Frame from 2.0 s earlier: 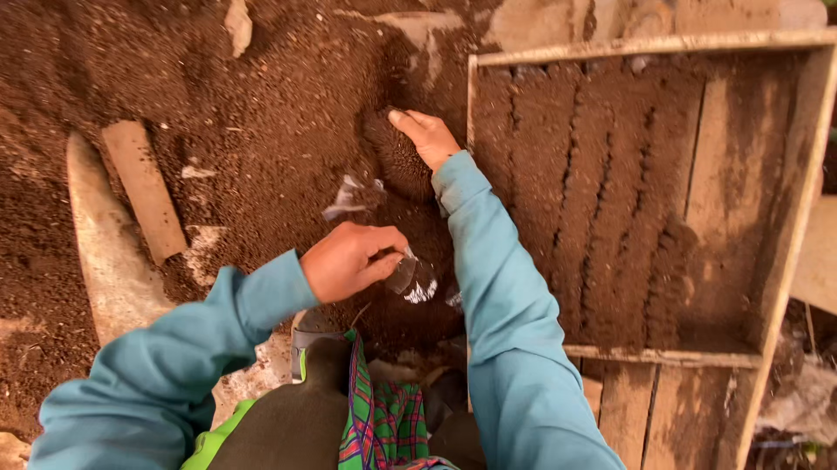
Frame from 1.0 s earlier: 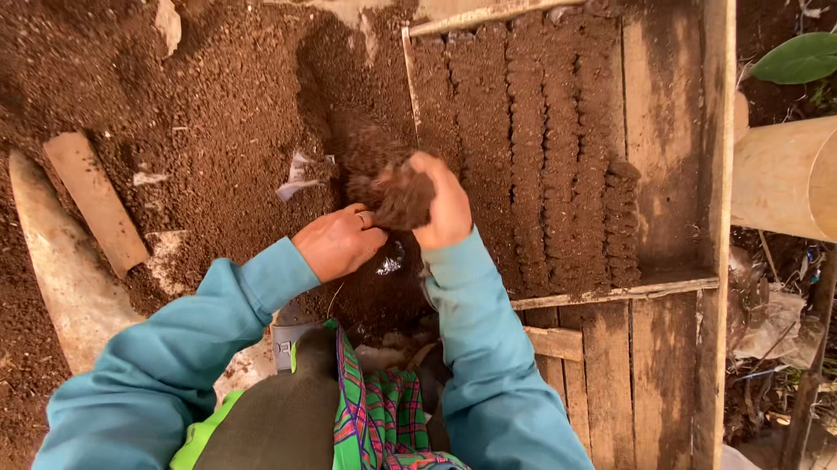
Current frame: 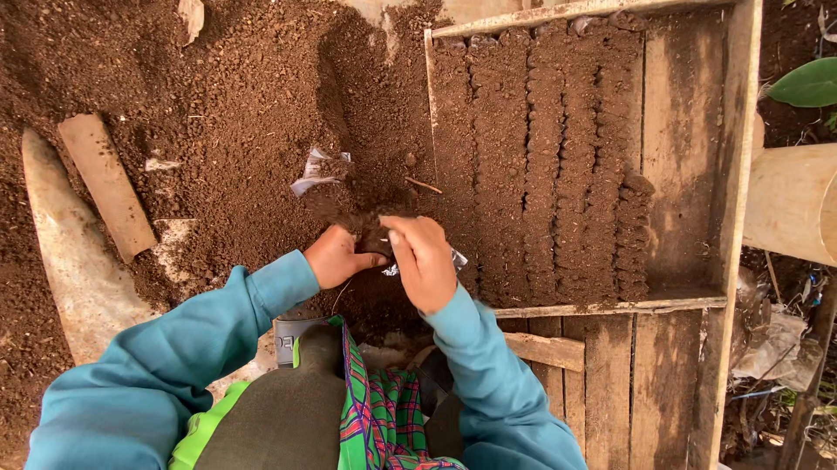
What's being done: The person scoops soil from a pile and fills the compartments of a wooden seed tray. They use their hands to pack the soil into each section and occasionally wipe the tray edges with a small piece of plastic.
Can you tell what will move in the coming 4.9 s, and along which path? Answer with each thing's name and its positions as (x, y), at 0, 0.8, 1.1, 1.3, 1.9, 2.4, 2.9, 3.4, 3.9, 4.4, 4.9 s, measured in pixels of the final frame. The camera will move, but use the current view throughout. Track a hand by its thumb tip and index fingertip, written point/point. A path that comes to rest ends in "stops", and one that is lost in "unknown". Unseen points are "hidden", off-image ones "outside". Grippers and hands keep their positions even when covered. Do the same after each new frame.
small clear plastic seedling bag: (373, 239) (632, 188) hidden hidden hidden hidden hidden hidden hidden hidden hidden
small clear plastic seedling bag: (391, 269) (391, 269) (423, 250) (398, 245) (373, 250) (356, 236) (398, 219) (392, 232) (386, 245) (375, 240) (546, 211)
left hand: (385, 255)/(382, 232) (391, 269)/(392, 254) (396, 246)/(405, 245) (386, 254)/(392, 250) (372, 254)/(362, 250) (350, 220)/(357, 218) (403, 233)/(393, 237) (393, 251)/(386, 251) (379, 275)/(378, 244) (393, 263)/(374, 270) (385, 264)/(399, 197)
right hand: (396, 233)/(382, 220) (637, 181)/(624, 161) (469, 274)/(470, 188) (410, 252)/(410, 246) (385, 255)/(382, 256) (347, 103)/(363, 101) (431, 175)/(397, 182) (424, 226)/(418, 173) (391, 258)/(422, 204) (390, 224)/(379, 214) (544, 216)/(546, 197)

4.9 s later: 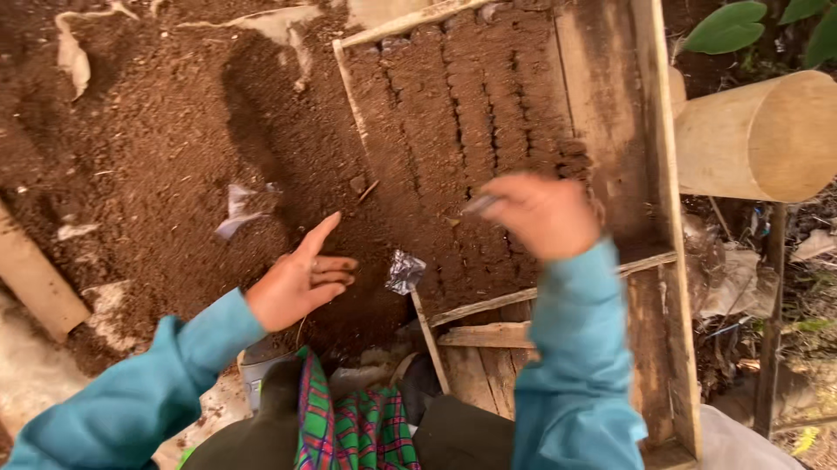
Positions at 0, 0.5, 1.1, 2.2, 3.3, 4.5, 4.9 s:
small clear plastic seedling bag: (487, 205) (577, 151) hidden hidden hidden hidden hidden
small clear plastic seedling bag: (405, 272) (405, 272) (377, 283) (313, 298) hidden (331, 250) (324, 299)
left hand: (334, 290)/(337, 218) (335, 275)/(350, 231) (348, 303)/(354, 265) (302, 289)/(308, 285) (361, 276)/(359, 271) (338, 271)/(337, 270) (344, 332)/(346, 294)
right hand: (483, 212)/(482, 192) (563, 143)/(566, 122) (400, 283)/(399, 286) (427, 23)/(420, 76) (354, 233)/(329, 141) (360, 276)/(353, 231) (343, 310)/(346, 249)

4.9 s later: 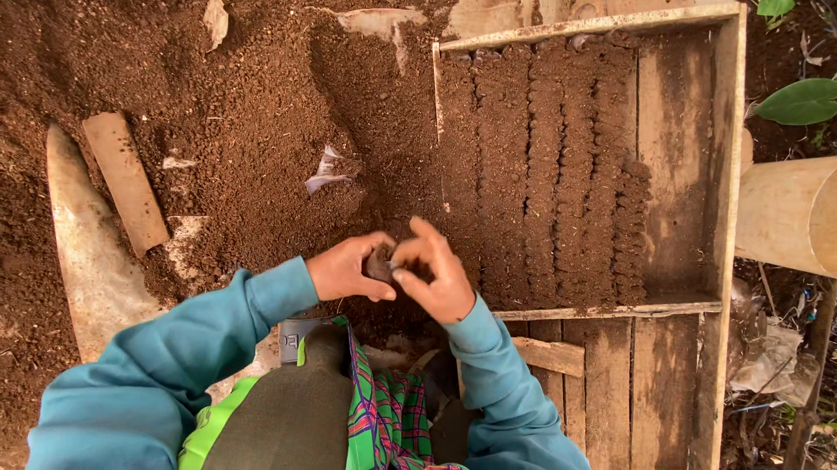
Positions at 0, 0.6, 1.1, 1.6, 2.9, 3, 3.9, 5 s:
small clear plastic seedling bag: (381, 264) (386, 244) (671, 142) hidden hidden hidden hidden hidden
small clear plastic seedling bag: hidden hidden hidden (331, 162) (391, 213) (397, 233) (387, 247) hidden
left hand: (393, 298)/(399, 265) (403, 257)/(382, 258) (327, 173)/(326, 165) (319, 159)/(311, 162) (390, 221)/(381, 225) (391, 239)/(395, 237) (399, 254)/(397, 232) (429, 235)/(424, 204)
right hand: (398, 275)/(416, 218) (410, 241)/(394, 225) (670, 142)/(659, 132) (605, 139)/(604, 114) (434, 209)/(438, 173) (405, 242)/(411, 200) (378, 263)/(391, 215) (487, 229)/(494, 180)

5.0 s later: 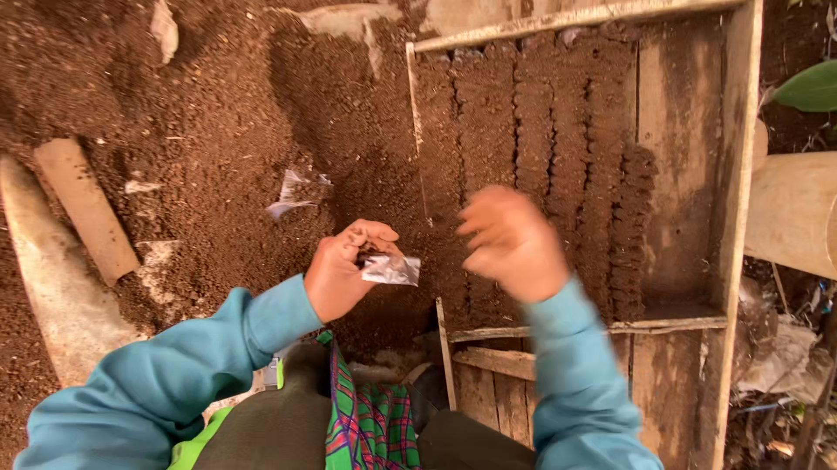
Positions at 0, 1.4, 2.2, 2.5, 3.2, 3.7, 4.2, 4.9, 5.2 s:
small clear plastic seedling bag: (391, 269) (336, 266) (370, 270) (366, 272) (358, 277) (443, 272) (639, 148) hidden hidden
small clear plastic seedling bag: hidden hidden hidden hidden hidden hidden (303, 199) (382, 295) (367, 276)
left hand: (400, 269)/(394, 238) (328, 258)/(333, 252) (368, 289)/(365, 288) (362, 266)/(357, 268) (363, 304)/(356, 260) (349, 265)/(359, 235) (279, 208)/(288, 205) (385, 282)/(389, 279) (360, 271)/(349, 279)
right hand: (461, 264)/(469, 209) (349, 112)/(342, 101) (372, 178)/(377, 180) (412, 220)/(400, 200) (363, 247)/(364, 235) (457, 278)/(447, 254) (641, 149)/(629, 128) (392, 188)/(383, 193) (356, 307)/(388, 249)

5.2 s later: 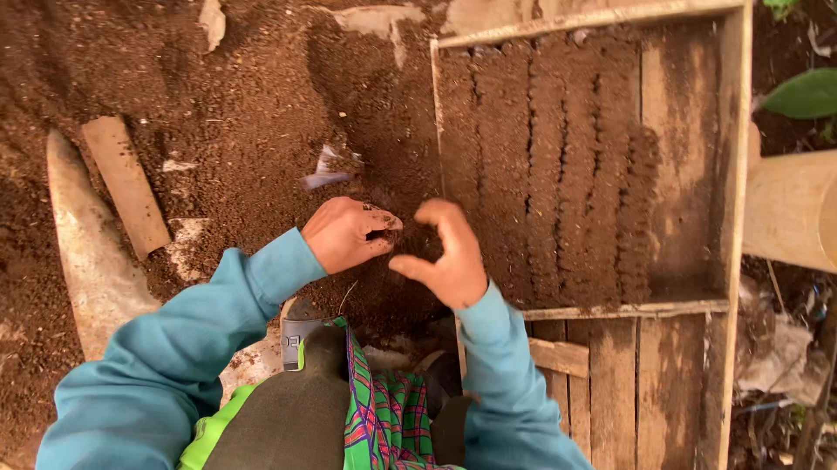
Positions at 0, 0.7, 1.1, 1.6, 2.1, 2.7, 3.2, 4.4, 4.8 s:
small clear plastic seedling bag: (399, 239) (396, 253) (390, 250) (383, 246) (376, 242) (490, 212) (463, 203) (670, 111) hidden
small clear plastic seedling bag: hidden hidden hidden hidden (399, 200) hidden hidden (417, 221) (417, 221)
left hand: (392, 234)/(382, 242) (399, 248)/(403, 244) (397, 241)/(408, 237) (385, 229)/(381, 232) (385, 265)/(377, 245) (363, 215)/(378, 179) (423, 235)/(421, 181) (328, 187)/(329, 179) (319, 174)/(312, 165)
right hand: (390, 265)/(418, 215) (405, 157)/(396, 158) (411, 154)/(393, 139) (440, 176)/(409, 166) (383, 171)/(390, 164) (511, 219)/(499, 199) (476, 199)/(466, 188) (682, 105)/(662, 95) (646, 122)/(643, 97)

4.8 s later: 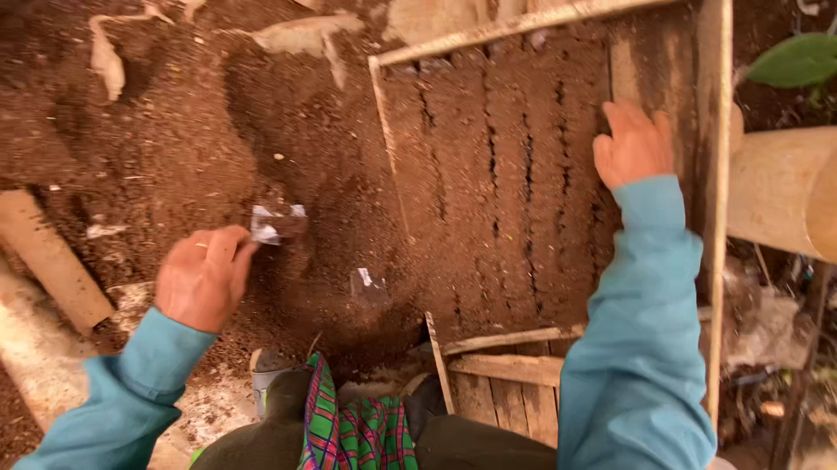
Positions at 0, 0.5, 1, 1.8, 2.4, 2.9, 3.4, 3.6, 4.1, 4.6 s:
small clear plastic seedling bag: (369, 283) (369, 283) (369, 283) (369, 283) (369, 283) (369, 283) (369, 283) (369, 283) (365, 290) (353, 305)
small clear plastic seedling bag: (265, 231) (232, 246) (271, 343) (296, 337) (308, 333) (345, 324) (612, 114) (610, 122) (601, 152) (601, 152)
left hand: (251, 244)/(242, 236) (248, 237)/(232, 238) (306, 303)/(312, 298) (352, 315)/(347, 311) (343, 333)/(321, 280) (348, 299)/(355, 226) (347, 313)/(358, 275) (330, 312)/(341, 279) (329, 318)/(343, 295) (293, 282)/(280, 283)
right hand: (612, 138)/(608, 107) (354, 144)/(339, 112) (349, 156)/(350, 151) (332, 208)/(347, 196) (363, 241)/(381, 213) (357, 312)/(357, 261) (613, 119)/(601, 96) (608, 127)/(598, 108) (360, 273)/(360, 282) (358, 209)/(349, 198)

